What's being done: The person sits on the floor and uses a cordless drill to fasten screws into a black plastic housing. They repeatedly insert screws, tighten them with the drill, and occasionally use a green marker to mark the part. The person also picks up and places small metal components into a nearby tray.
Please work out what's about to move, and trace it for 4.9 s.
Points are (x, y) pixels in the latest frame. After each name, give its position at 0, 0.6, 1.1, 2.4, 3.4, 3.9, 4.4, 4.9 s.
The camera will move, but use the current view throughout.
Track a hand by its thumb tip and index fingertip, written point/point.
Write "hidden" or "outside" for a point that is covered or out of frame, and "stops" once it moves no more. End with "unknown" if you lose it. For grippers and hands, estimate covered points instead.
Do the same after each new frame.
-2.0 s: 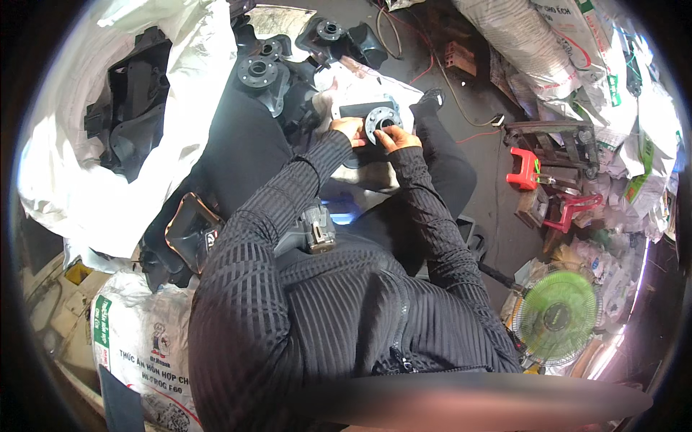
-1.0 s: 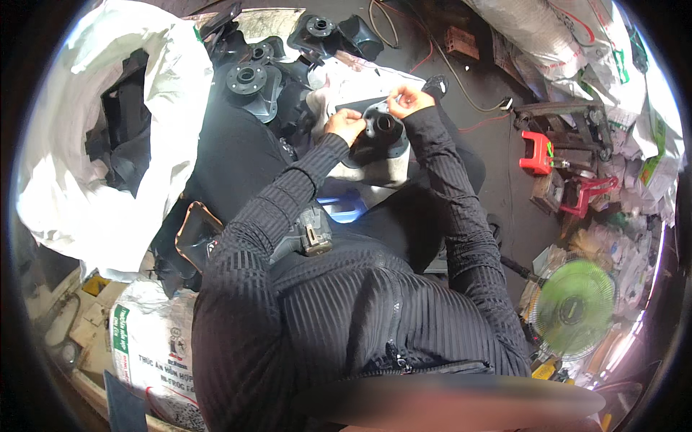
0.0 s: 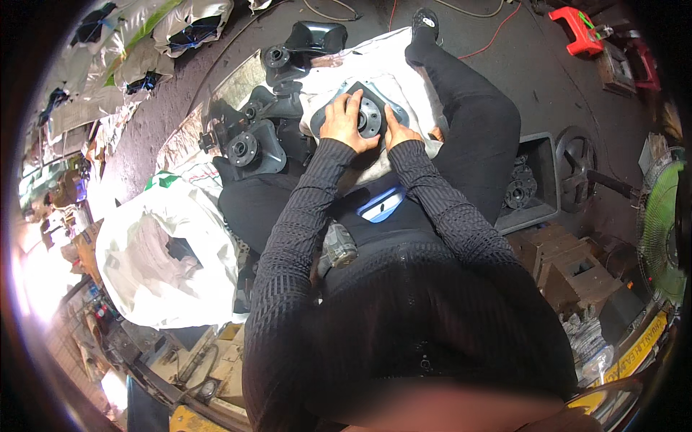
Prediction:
round black flange with holes: (363, 118) (362, 126) (353, 124) (353, 124) (350, 127) (347, 132) (347, 132) (352, 124)
grey cordless drill: (336, 245) (336, 245) (328, 242) (351, 221) (310, 183) (328, 162) (323, 168) (321, 197)
handful of silver screws: hidden hidden (417, 148) (383, 161) hidden hidden hidden (396, 154)
left hand: (376, 140)/(359, 91) (368, 148)/(361, 102) (317, 289)/(314, 245) (354, 230)/(340, 186) (321, 206)/(314, 167) (323, 186)/(328, 148) (318, 206)/(315, 169) (337, 213)/(337, 178)
right hand: (387, 132)/(386, 105) (389, 137)/(388, 108) (412, 135)/(400, 123) (377, 140)/(370, 132) (386, 125)/(378, 124) (366, 133)/(365, 133) (366, 132)/(367, 131) (392, 135)/(379, 128)

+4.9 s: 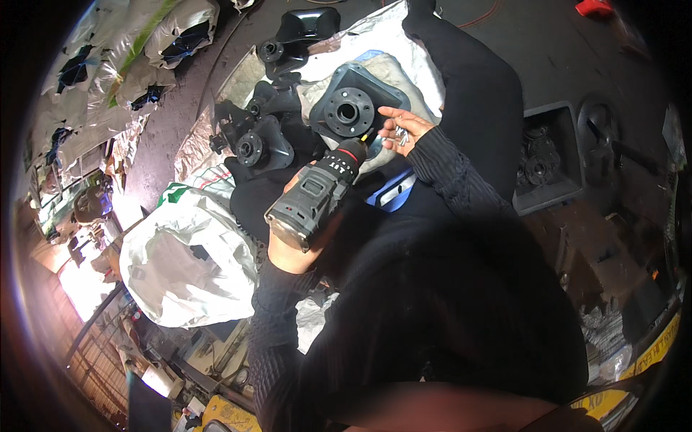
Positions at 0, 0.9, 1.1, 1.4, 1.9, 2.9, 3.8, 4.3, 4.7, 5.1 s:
grey cordless drill: (314, 199) (327, 207) (323, 202) (301, 173) (315, 164) (299, 176) (304, 204) (310, 214) (277, 176) (274, 172)
handful of silver screws: (401, 136) (387, 148) (386, 148) (397, 146) (383, 139) hidden (394, 154) (385, 154) (384, 143) (383, 132)
left hand: (335, 210)/(328, 177) (332, 212)/(332, 176) (333, 208)/(333, 174) (319, 190)/(315, 154) (318, 179)/(316, 137) (322, 200)/(318, 169) (319, 232)/(311, 207) (317, 223)/(313, 188) (293, 189)/(285, 158) (291, 183)/(287, 155)
right hand: (394, 117)/(381, 111) (373, 126)/(360, 131) (373, 124)/(358, 130) (390, 118)/(376, 122) (362, 134)/(365, 138) (379, 123)/(373, 122) (372, 143)/(361, 151) (365, 142)/(350, 150) (385, 107)/(380, 107) (359, 108)/(363, 116)

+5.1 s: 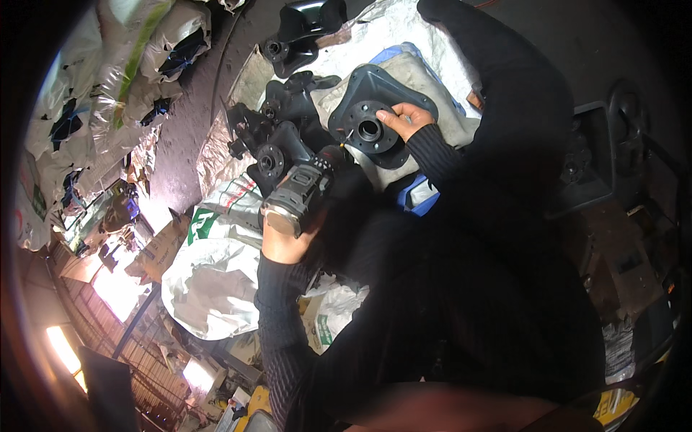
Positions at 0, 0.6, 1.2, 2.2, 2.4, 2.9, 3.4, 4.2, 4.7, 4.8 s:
grey cordless drill: (299, 194) (308, 200) (335, 175) (373, 260) stops
handful of silver screws: (410, 143) (407, 125) hidden hidden hidden hidden hidden hidden hidden hidden
black plastic horn housing: hidden hidden hidden hidden (237, 219) (215, 281) (344, 129) (386, 127) stops
round black flange with holes: hidden hidden hidden hidden hidden hidden hidden (571, 142) (436, 92) (381, 120)
left hand: (318, 215)/(311, 187) (315, 218)/(300, 184) (338, 205)/(321, 176) (239, 306)/(234, 294) (238, 238)/(229, 241) (218, 294)/(207, 295) (363, 163)/(371, 127) (363, 170)/(361, 150) (350, 192)/(341, 173) (333, 224)/(322, 207)
right hand: (381, 116)/(386, 121) (378, 123)/(393, 132) (382, 115)/(394, 121) (326, 296)/(320, 289) (321, 271)/(318, 261) outside (626, 333)/(637, 309) (571, 163)/(581, 149) (474, 115)/(459, 102) (413, 127)/(405, 124)

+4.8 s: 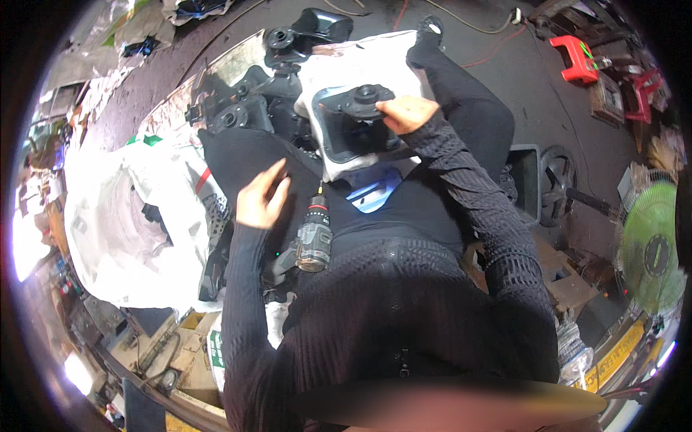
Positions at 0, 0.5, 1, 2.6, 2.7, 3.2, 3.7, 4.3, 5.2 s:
grey cordless drill: (310, 239) (312, 243) (289, 207) (295, 227) (296, 223) (272, 181) (279, 161) (289, 168) (307, 158)
handful of silver screws: hidden hidden (388, 156) (377, 176) (378, 174) hidden hidden hidden hidden
black plastic horn housing: (355, 129) (355, 129) (355, 129) (355, 129) (355, 129) (353, 118) (354, 113) (357, 113) (349, 112)
round black flange with holes: (365, 102) (358, 113) (355, 114) stops
left hand: (285, 183)/(281, 161) (309, 259)/(295, 224) (311, 234)/(294, 182) (312, 238)/(313, 193) (312, 237)/(312, 192) (292, 204)/(284, 159) (297, 184)/(294, 150) (306, 188)/(303, 147) (314, 163)/(318, 137)
right hand: (389, 115)/(386, 108) (379, 134)/(373, 121) (386, 141)/(368, 125) (366, 155)/(349, 145) (365, 155)/(348, 146) (386, 122)/(378, 130) (361, 118)/(368, 128) (360, 123)/(372, 134) (355, 113)/(364, 122)

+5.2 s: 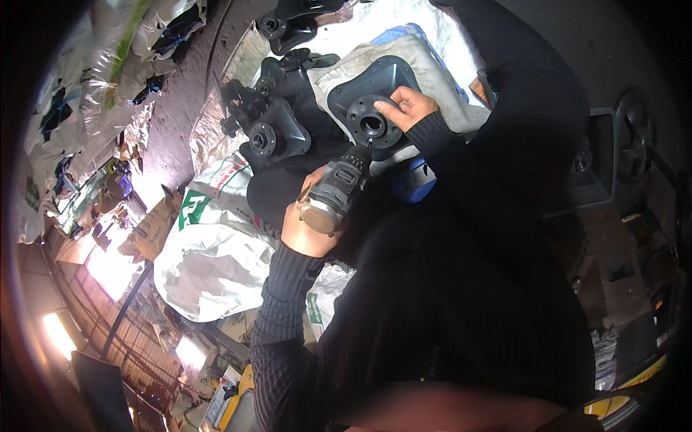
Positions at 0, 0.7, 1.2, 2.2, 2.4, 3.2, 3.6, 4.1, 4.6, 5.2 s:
grey cordless drill: (333, 192) (324, 235) (344, 243) (317, 228) (322, 225) (296, 179) (306, 174) (306, 167) (326, 219) (358, 222)
handful of silver screws: hidden hidden (422, 155) (393, 147) (397, 144) hidden hidden hidden (439, 123) (423, 149)
left hand: (339, 202)/(335, 173) (345, 253)/(327, 224) (361, 250)/(355, 227) (335, 240)/(326, 210) (339, 241)/(327, 209) (320, 200)/(307, 174) (315, 194)/(308, 155) (320, 182)/(313, 146) (350, 238)/(338, 211) (377, 233)/(374, 212)
right hand: (379, 106)/(394, 110) (412, 91)/(409, 80) (411, 134)/(402, 125) (386, 114)/(377, 134) (389, 106)/(378, 129) (392, 108)/(394, 109) (387, 113)/(390, 116) (385, 112)/(390, 115) (429, 94)/(408, 88) (422, 116)/(409, 125)

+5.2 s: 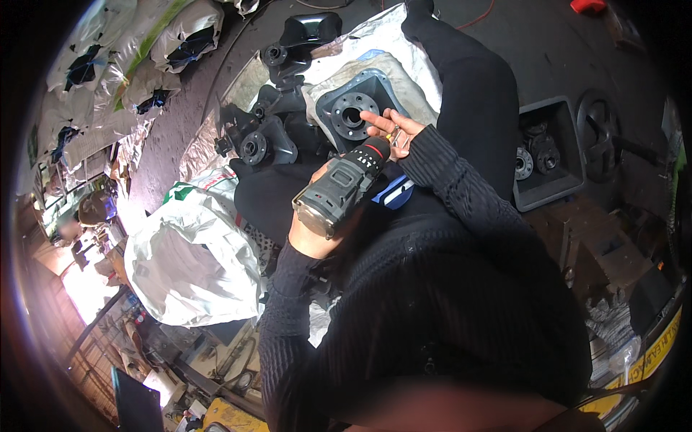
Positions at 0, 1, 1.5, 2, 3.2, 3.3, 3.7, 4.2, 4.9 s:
grey cordless drill: (339, 188) (342, 187) (320, 164) (333, 158) (316, 165) (313, 177) (331, 203) (337, 201) (314, 178)
handful of silver screws: (398, 138) (381, 144) hidden hidden hidden hidden (397, 145) (388, 146) hidden
left hand: (357, 203)/(355, 174) (346, 197)/(345, 162) (334, 182)/(327, 148) (339, 174)/(342, 141) (340, 189)/(336, 160) (335, 199)/(332, 170) (348, 220)/(345, 192) (349, 214)/(347, 183) (328, 189)/(328, 158)
right hand: (396, 111)/(385, 115) (382, 119)/(369, 126) (367, 137)/(370, 137) (359, 143)/(361, 148) (362, 136)/(369, 139) (379, 130)/(378, 130) (392, 131)/(377, 112) (380, 128)/(372, 114) (393, 112)/(379, 118)

